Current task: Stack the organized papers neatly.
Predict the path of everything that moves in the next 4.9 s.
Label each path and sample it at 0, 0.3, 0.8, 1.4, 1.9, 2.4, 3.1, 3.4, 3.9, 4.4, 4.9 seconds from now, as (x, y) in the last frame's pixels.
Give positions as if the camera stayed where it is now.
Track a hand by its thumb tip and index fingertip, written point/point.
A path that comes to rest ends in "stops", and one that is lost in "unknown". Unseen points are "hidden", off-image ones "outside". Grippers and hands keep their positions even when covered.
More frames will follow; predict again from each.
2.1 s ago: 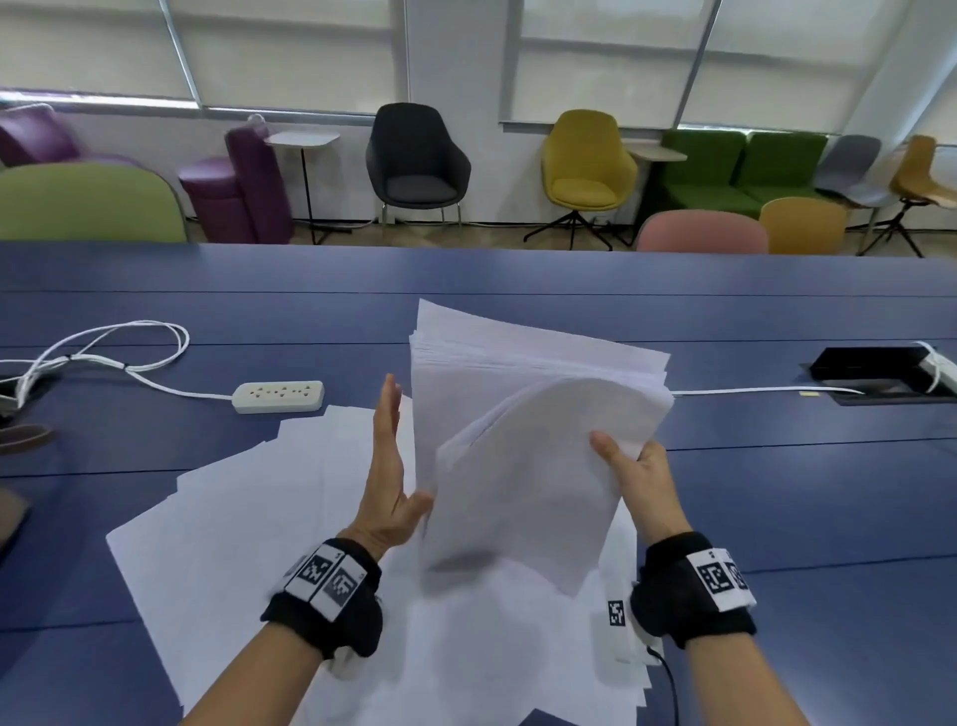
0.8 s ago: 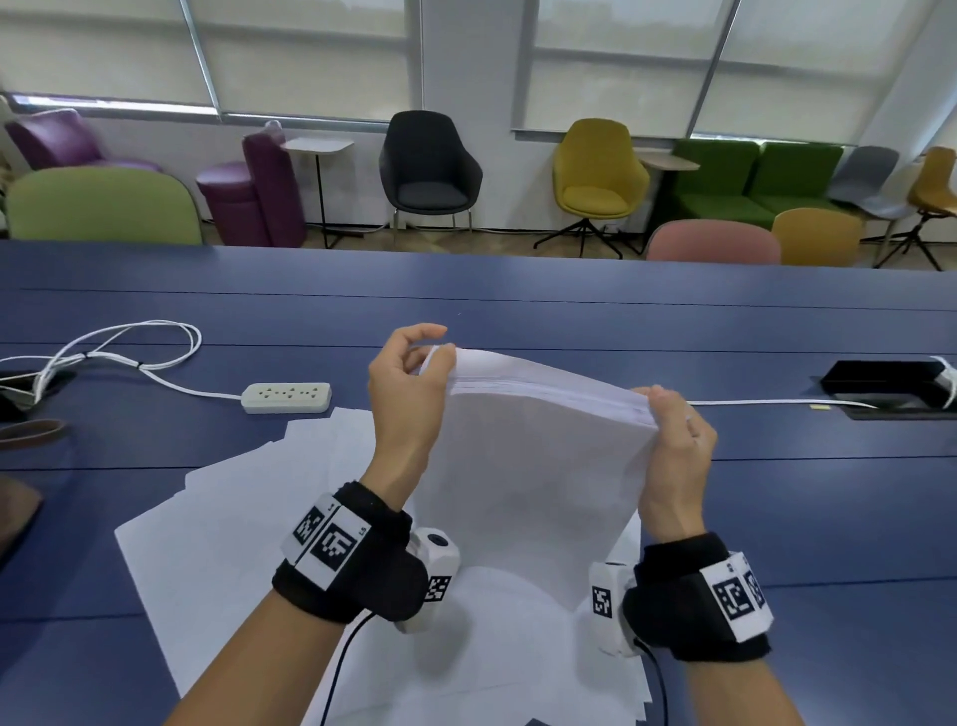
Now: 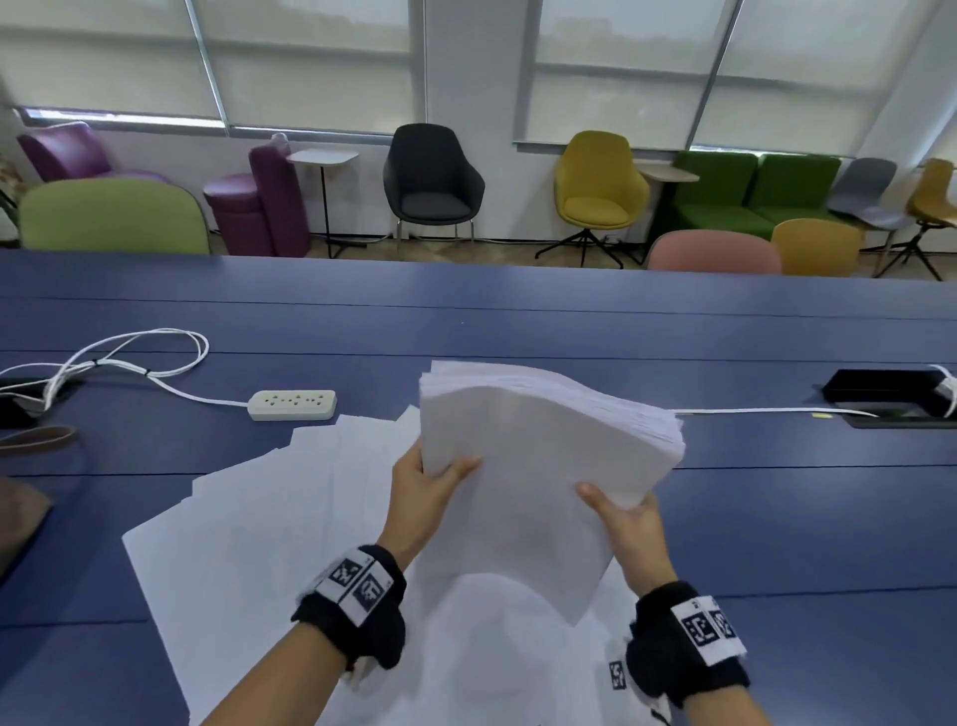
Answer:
stack of white paper: (535, 476) (535, 420) (516, 458) (490, 503) (481, 541) (495, 414) (486, 516) (486, 509) (488, 494) (482, 465) (476, 483)
left hand: (483, 450)/(466, 430) (465, 398)/(440, 374) (455, 410)/(422, 393) (432, 512)/(414, 501) (434, 581)/(411, 559) (424, 490)/(391, 460) (336, 489)/(383, 423) (338, 528)/(377, 460) (401, 506)/(382, 447) (408, 495)/(385, 466) (424, 461)/(393, 448)
right hand: (577, 486)/(588, 474) (589, 437)/(607, 423) (577, 444)/(590, 432) (538, 540)/(544, 525) (532, 592)/(533, 577) (541, 488)/(548, 465) (586, 528)/(561, 457) (556, 541)/(547, 495) (556, 513)/(555, 464) (527, 509)/(538, 491) (463, 429)/(486, 395)

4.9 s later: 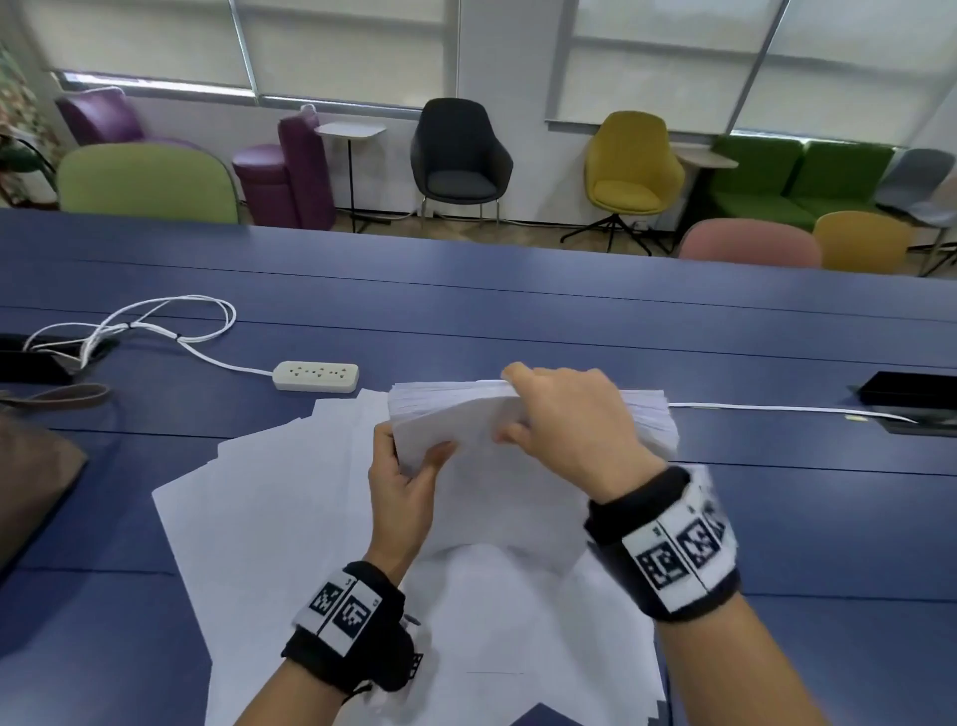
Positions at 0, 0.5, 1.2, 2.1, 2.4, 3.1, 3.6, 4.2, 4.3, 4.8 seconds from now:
stack of white paper: (501, 464) (573, 440) (497, 502) (469, 488) (475, 494) (524, 451) (517, 445) (508, 549) (505, 545) (495, 526)
left hand: (449, 439)/(419, 423) (389, 436)/(382, 422) (427, 456)/(413, 454) (412, 478)/(392, 459) (405, 477)/(390, 457) (462, 423)/(443, 396) (458, 487)/(445, 472) (460, 548)/(430, 543) (462, 539)/(430, 527) (454, 522)/(428, 516)
right hand: (492, 408)/(516, 376) (702, 415)/(703, 411) (600, 484)/(600, 472) (520, 463)/(522, 421) (483, 463)/(487, 456) (571, 463)/(583, 434) (550, 493)/(555, 487) (546, 550)/(583, 538) (543, 545)/(582, 534) (532, 533)/(560, 520)

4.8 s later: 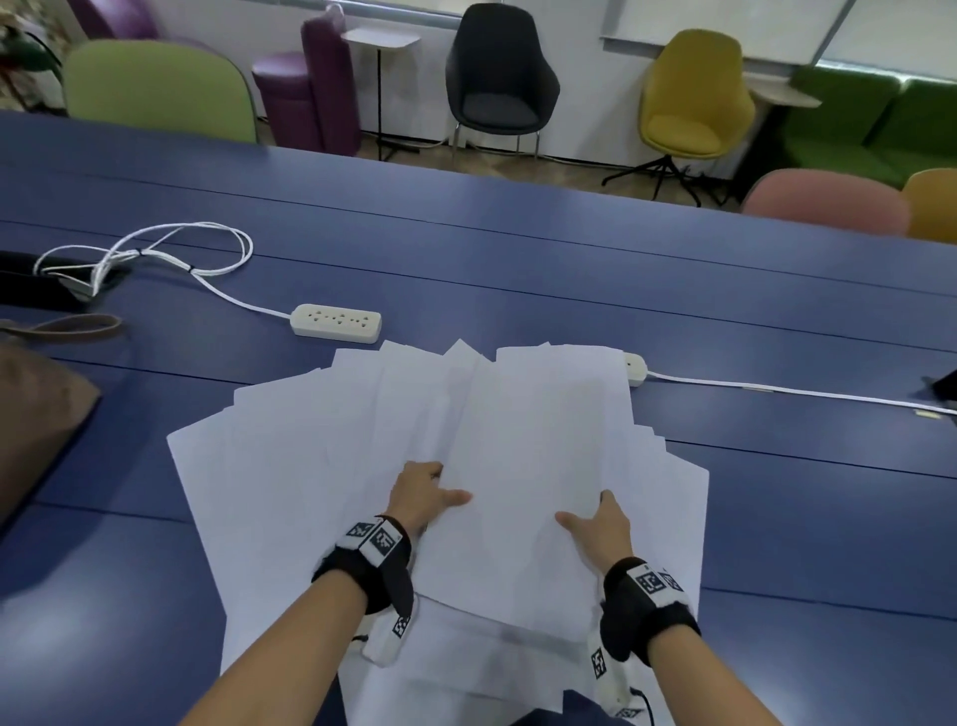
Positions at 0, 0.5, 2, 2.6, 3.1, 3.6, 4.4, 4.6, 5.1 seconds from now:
stack of white paper: (520, 501) (522, 512) (472, 478) (459, 511) (466, 519) (513, 362) (443, 447) (437, 444) (449, 434)
left hand: (478, 496)/(450, 485) (467, 507)/(460, 500) (415, 484)/(403, 482) (352, 519)/(364, 521) (411, 497)/(399, 469) (400, 417)/(392, 395) (360, 444)/(339, 370) (348, 435)/(330, 359) (359, 431)/(339, 361)
right hand: (558, 512)/(588, 499) (559, 525)/(575, 502) (516, 487)/(536, 482) (517, 517)/(532, 488) (504, 524)/(525, 484) (531, 425)/(544, 390) (533, 422)/(548, 372) (618, 372)/(563, 359) (605, 333)/(577, 342)

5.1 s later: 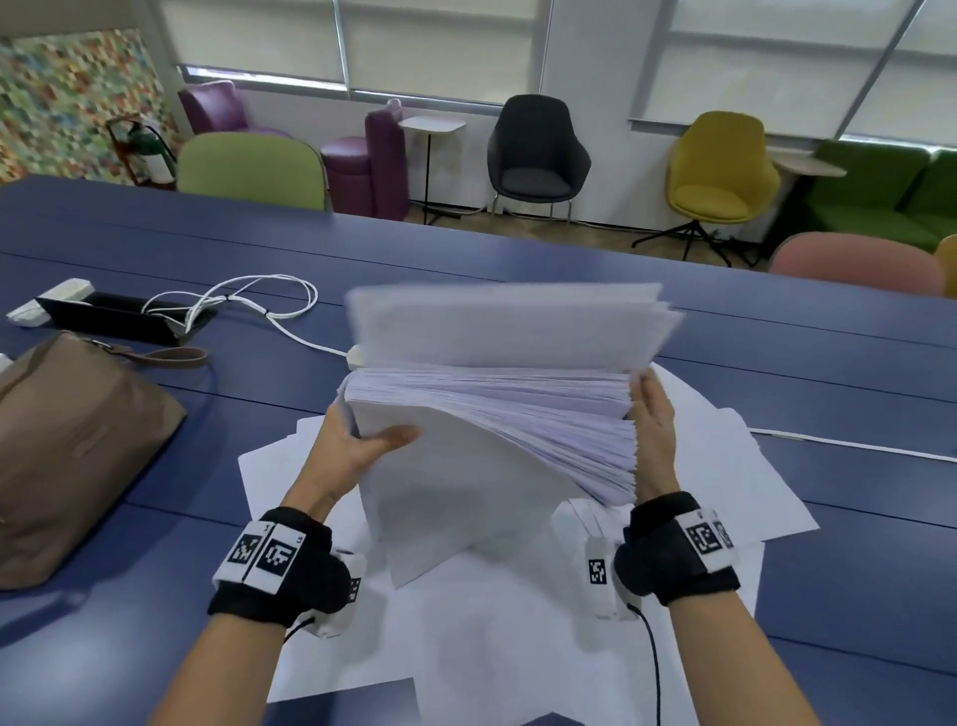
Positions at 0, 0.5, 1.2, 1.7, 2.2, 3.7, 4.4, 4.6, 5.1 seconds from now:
stack of white paper: (490, 442) (468, 437) (520, 475) (516, 469) (519, 469) (551, 455) (554, 442) (588, 414) (566, 495)
left hand: (418, 432)/(401, 380) (417, 393)/(408, 387) (389, 374)/(427, 354) (331, 349)/(398, 316) (412, 416)/(391, 353) (492, 391)/(459, 340) (456, 479)/(443, 455) (422, 419)/(414, 402) (455, 475)/(450, 457)
right hand: (623, 360)/(600, 368) (516, 481)/(546, 423) (607, 471)/(596, 423) (604, 465)/(591, 410) (590, 462)/(591, 417) (616, 428)/(646, 383) (601, 378)/(623, 379) (705, 350)/(719, 346) (663, 498)/(689, 494)

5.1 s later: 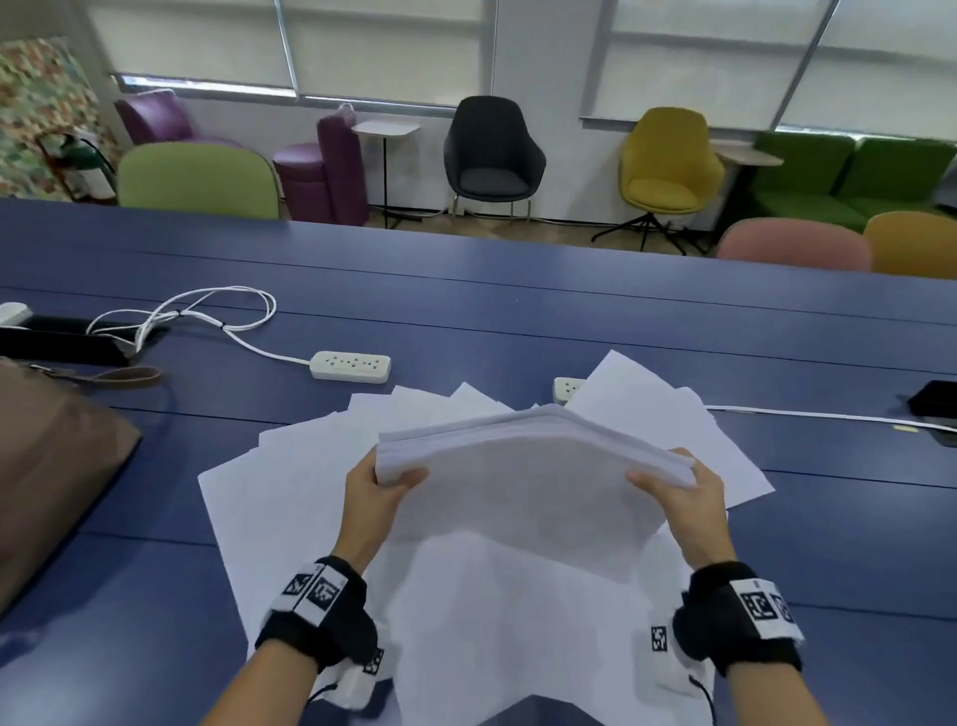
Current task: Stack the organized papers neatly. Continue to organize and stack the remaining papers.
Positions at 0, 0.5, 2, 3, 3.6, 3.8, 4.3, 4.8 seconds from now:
stack of white paper: (531, 482) (518, 481) (522, 464) (521, 456) (539, 397) (548, 455) (541, 433) (577, 446)
left hand: (422, 473)/(415, 455) (433, 455)/(415, 429) (462, 428)/(447, 393) (464, 414)/(436, 366) (472, 368)/(450, 345) (488, 406)/(457, 348) (481, 425)/(478, 420) (529, 455)/(510, 436)
right hand: (621, 476)/(645, 470) (598, 477)/(608, 416) (718, 350)/(583, 352) (648, 403)/(604, 349) (591, 407)/(610, 396) (638, 421)/(618, 387) (580, 455)/(586, 448) (606, 493)/(611, 486)

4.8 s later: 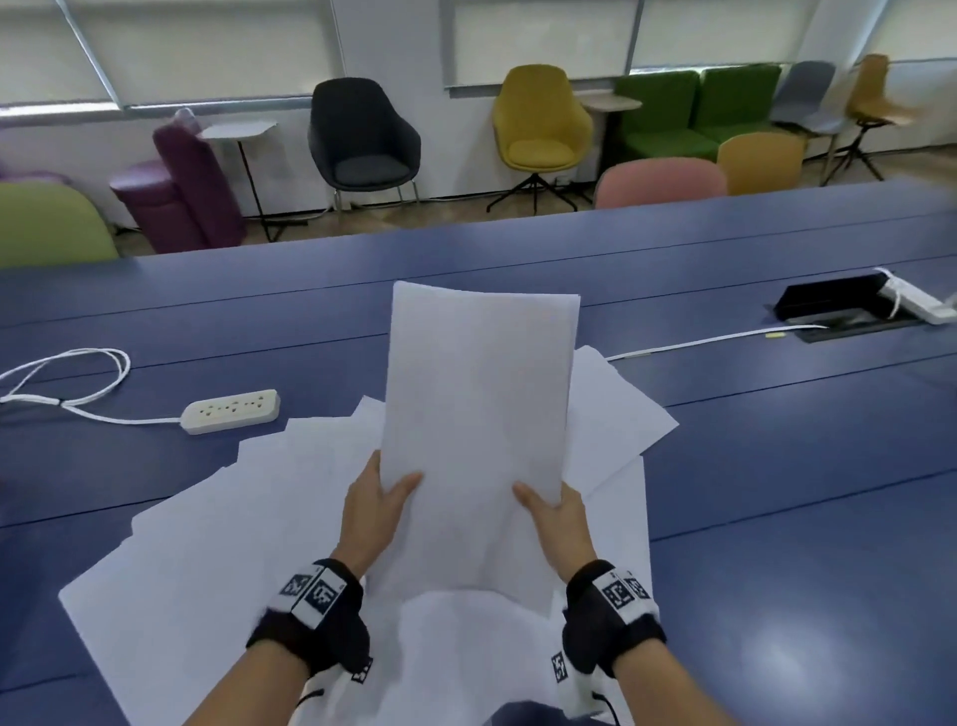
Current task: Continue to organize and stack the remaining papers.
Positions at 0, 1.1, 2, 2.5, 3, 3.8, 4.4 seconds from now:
stack of white paper: (476, 442) (549, 436) (458, 483) (406, 458) (385, 478) (399, 470) (400, 466)
left hand: (427, 467)/(407, 449) (502, 424)/(507, 400) (402, 515)/(395, 490) (336, 476)/(291, 437) (258, 487)/(230, 384) (315, 473)/(290, 431) (306, 422)/(264, 383)
right hand: (514, 482)/(518, 473) (584, 464)/(593, 474) (505, 509)/(537, 497) (471, 465)/(479, 435) (494, 440)/(475, 342) (506, 424)/(478, 387) (472, 428)/(479, 398)

